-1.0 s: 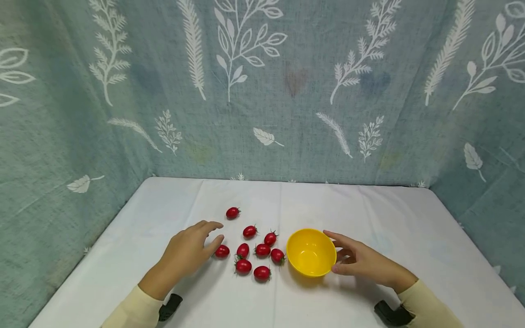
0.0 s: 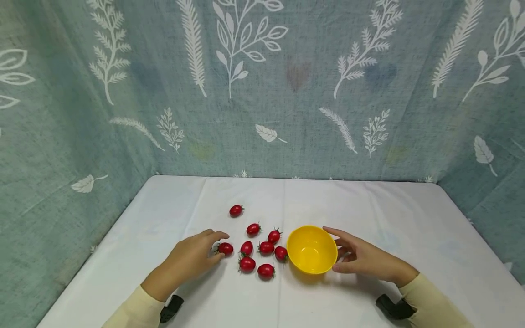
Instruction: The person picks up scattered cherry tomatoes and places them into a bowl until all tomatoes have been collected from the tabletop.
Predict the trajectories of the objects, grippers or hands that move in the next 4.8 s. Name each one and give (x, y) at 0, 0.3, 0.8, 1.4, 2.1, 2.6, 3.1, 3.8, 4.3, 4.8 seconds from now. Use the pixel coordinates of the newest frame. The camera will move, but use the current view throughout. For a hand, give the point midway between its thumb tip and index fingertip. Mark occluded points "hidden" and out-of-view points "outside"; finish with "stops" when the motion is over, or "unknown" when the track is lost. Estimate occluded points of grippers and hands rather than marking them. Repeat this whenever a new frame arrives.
red cherry tomato: (226, 249) (226, 249) (226, 249) (227, 246) (238, 233) (260, 233) (277, 234) (300, 242) (305, 244) (306, 247)
left hand: (217, 246) (217, 249) (217, 251) (219, 247) (231, 235) (252, 235) (269, 236) (291, 244) (296, 246) (298, 248)

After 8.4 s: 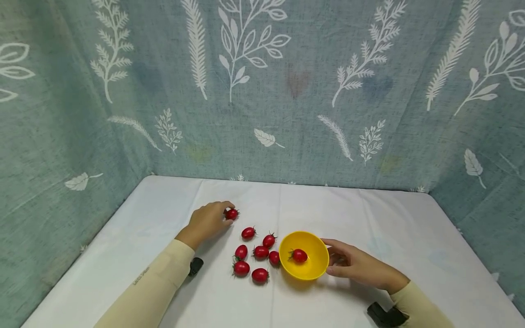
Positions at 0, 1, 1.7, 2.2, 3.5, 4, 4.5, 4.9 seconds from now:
red cherry tomato: (231, 214) (234, 214) (265, 223) (293, 240) (298, 256) (295, 259) (295, 262) (296, 267)
left hand: (224, 215) (226, 216) (257, 225) (284, 241) (290, 257) (288, 260) stops

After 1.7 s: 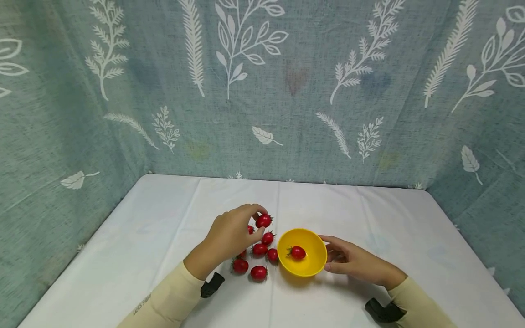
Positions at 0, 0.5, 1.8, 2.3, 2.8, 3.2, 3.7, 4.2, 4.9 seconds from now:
red cherry tomato: (263, 220) (291, 237) (296, 253) (294, 257) (293, 260) (295, 265) stops
left hand: (256, 223) (283, 239) (288, 255) (287, 258) (286, 259) (286, 260) (285, 255) (278, 240) (255, 222)

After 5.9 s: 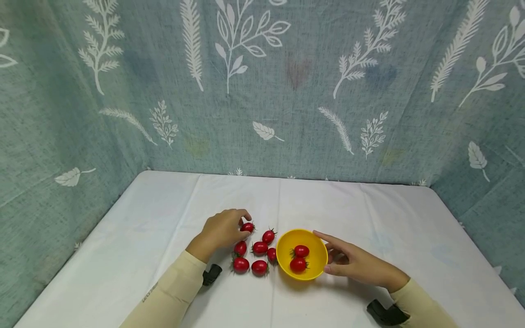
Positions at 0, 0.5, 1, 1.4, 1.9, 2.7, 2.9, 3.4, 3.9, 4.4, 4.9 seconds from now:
red cherry tomato: (248, 228) (248, 228) (248, 228) (249, 226) (256, 226) (271, 230) (274, 232) (280, 240) (284, 242) (286, 248) (286, 252)
left hand: (240, 228) (241, 230) (241, 229) (243, 227) (249, 228) (264, 231) (267, 233) (274, 240) (277, 243) (280, 250) (280, 254)

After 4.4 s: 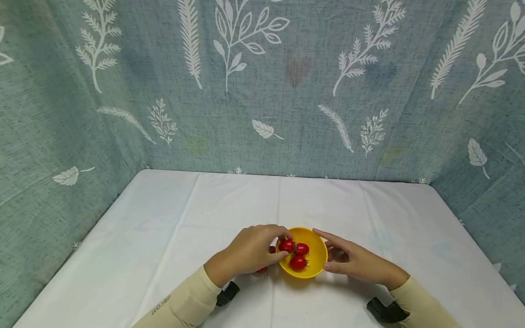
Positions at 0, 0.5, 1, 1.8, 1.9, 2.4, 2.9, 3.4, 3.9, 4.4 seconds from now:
red cherry tomato: (286, 246) (286, 250) (287, 255) (286, 263) stops
left hand: (279, 248) (280, 253) (281, 256) (276, 244) (274, 239) (266, 234) (262, 236) (258, 235) stops

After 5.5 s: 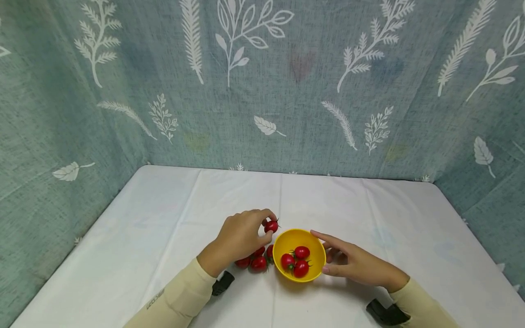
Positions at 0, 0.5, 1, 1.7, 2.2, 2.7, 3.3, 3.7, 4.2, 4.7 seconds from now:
red cherry tomato: (271, 227) (279, 232) (284, 242) (286, 249) (286, 252) (286, 251) stops
left hand: (265, 228) (272, 233) (277, 242) (278, 250) (279, 254) (279, 249) (276, 240) (271, 236) (263, 236) (257, 237)

